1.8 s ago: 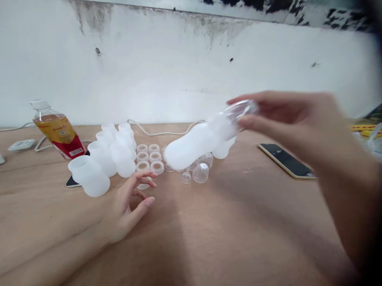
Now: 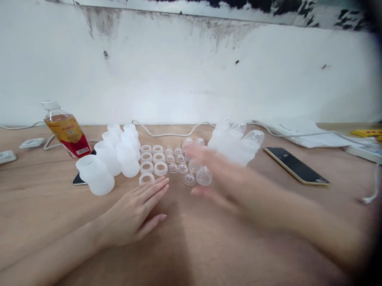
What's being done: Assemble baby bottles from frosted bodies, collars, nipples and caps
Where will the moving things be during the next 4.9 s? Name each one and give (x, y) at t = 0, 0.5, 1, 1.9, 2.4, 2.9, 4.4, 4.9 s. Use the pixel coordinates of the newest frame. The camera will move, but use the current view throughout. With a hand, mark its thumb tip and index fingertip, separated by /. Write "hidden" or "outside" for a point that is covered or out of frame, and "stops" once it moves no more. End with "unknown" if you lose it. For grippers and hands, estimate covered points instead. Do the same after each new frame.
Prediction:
translucent white collar ring: (147, 180) (147, 180) (147, 180) (162, 197) (152, 185) (160, 184) (162, 181) (164, 187)
clear silicone nipple: (190, 180) (190, 180) (190, 180) (180, 192) (181, 194) (177, 181) (163, 181) (165, 188)
left hand: (163, 215)/(173, 187) (163, 222)/(172, 193) (162, 224)/(171, 195) (159, 205)/(167, 186) (156, 194)/(152, 180) (162, 193)/(158, 181) (164, 190)/(160, 179) (161, 186)/(162, 183)
right hand: (197, 192)/(187, 155) (174, 233)/(167, 196) (175, 234)/(167, 196) (182, 199)/(177, 191) (182, 198)/(176, 187) (178, 185)/(172, 175) (168, 183)/(163, 171) (169, 186)/(168, 184)

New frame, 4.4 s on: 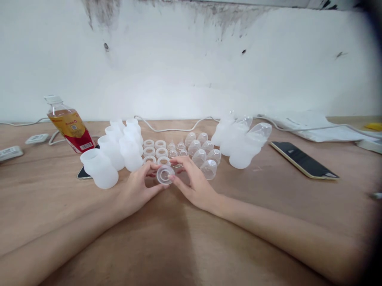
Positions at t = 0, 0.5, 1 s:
translucent white collar ring: (165, 175) (168, 181) (168, 184)
clear silicone nipple: (167, 175) (168, 182) (169, 185)
left hand: (168, 183)/(163, 173) (165, 180)/(165, 177) (162, 184)/(164, 184)
right hand: (171, 176)/(167, 165) (173, 180)/(171, 178) (174, 184)/(172, 185)

